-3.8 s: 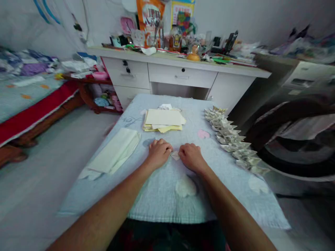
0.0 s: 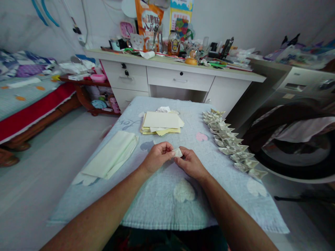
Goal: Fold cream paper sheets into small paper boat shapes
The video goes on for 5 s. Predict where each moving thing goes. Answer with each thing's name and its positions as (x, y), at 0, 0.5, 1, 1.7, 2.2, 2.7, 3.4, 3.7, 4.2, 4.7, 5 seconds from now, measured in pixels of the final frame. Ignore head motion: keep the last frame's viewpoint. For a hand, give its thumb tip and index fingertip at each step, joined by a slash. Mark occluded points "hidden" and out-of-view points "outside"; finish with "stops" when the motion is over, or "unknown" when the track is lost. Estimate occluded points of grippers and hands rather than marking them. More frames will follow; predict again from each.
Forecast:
folded cream paper boat: (177, 153) (176, 154) (177, 154) (179, 153) (177, 159) (177, 160) (178, 159) stops
left hand: (176, 153)/(173, 153) (175, 152)/(172, 153) (176, 156)/(174, 154) (174, 154)/(175, 155) (173, 159)/(175, 161) (176, 161)/(176, 162) (175, 159)/(176, 160) stops
right hand: (174, 158)/(175, 160) (174, 160)/(175, 161) (176, 159)/(179, 162) (183, 156)/(179, 155) (183, 163)/(178, 161) (180, 162)/(177, 160) (182, 163)/(180, 157) (181, 163)/(180, 160) (179, 158)/(179, 160) stops

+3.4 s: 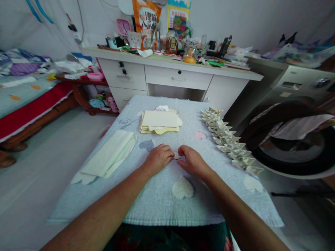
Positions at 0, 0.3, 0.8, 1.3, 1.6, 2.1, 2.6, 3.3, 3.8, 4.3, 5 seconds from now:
right hand: (180, 161)/(178, 155) (179, 161)/(178, 159) (177, 157)/(177, 159) (178, 156)/(177, 158) (178, 156)/(177, 158) (178, 155)/(179, 157) (178, 154)/(179, 158) (177, 158)/(178, 155) (176, 158)/(175, 156) (177, 155)/(177, 158) (178, 154)/(178, 157)

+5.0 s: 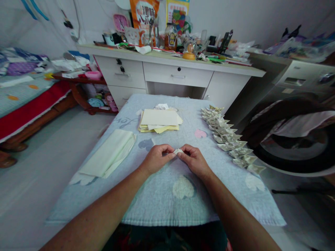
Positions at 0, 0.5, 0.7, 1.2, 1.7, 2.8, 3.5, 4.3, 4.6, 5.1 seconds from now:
left hand: (176, 154)/(175, 156) (175, 154)/(173, 156) (177, 155)/(174, 155) (175, 152)/(176, 149) (175, 152)/(177, 151) (177, 154)/(178, 152) (176, 154)/(176, 156) (177, 156)/(174, 158) (178, 156)/(175, 158) (177, 154)/(175, 155)

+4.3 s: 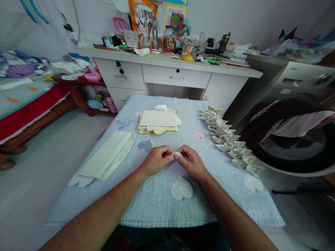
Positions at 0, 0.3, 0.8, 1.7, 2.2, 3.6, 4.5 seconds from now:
left hand: (176, 157)/(173, 159) (177, 157)/(174, 159) (175, 155)/(174, 156) (175, 155)/(175, 153) (173, 150)/(170, 145) (176, 155)/(173, 151) (167, 149)/(171, 148)
right hand: (175, 156)/(177, 157) (176, 155)/(179, 159) (178, 153)/(180, 157) (177, 154)/(179, 156) (176, 155)/(175, 153) (177, 154)/(178, 151) (184, 147)/(181, 150)

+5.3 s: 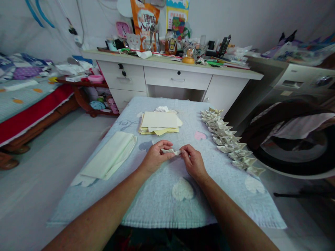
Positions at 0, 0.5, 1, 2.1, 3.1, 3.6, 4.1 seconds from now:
left hand: (175, 154)/(172, 146) (174, 153)/(172, 149) (175, 154)/(174, 155) (173, 154)/(172, 153) (173, 155)/(171, 156) (169, 150)/(167, 152) (170, 152)/(170, 154)
right hand: (182, 151)/(180, 154) (176, 157)/(176, 155) (177, 156)/(179, 158) (174, 155)/(175, 159) (174, 154)/(176, 157) stops

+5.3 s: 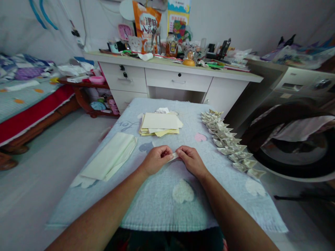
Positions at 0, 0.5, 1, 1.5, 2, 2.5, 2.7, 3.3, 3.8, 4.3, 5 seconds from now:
left hand: (174, 156)/(171, 158) (173, 154)/(172, 146) (172, 158)/(175, 152) (173, 157)/(174, 150) (172, 158)/(175, 151) (173, 154)/(176, 149) (174, 153)/(174, 151) (173, 152)/(171, 150) (173, 156)/(176, 151) (170, 152)/(172, 148) (170, 152)/(172, 150)
right hand: (177, 151)/(177, 158) (175, 154)/(177, 155) (177, 153)/(179, 153) (175, 155)/(177, 152) (175, 156)/(178, 153) (177, 151)/(180, 150) (177, 151)/(182, 150) (178, 155)/(175, 151) (177, 156)/(177, 158) (181, 156)/(175, 153) (178, 158)/(179, 151)

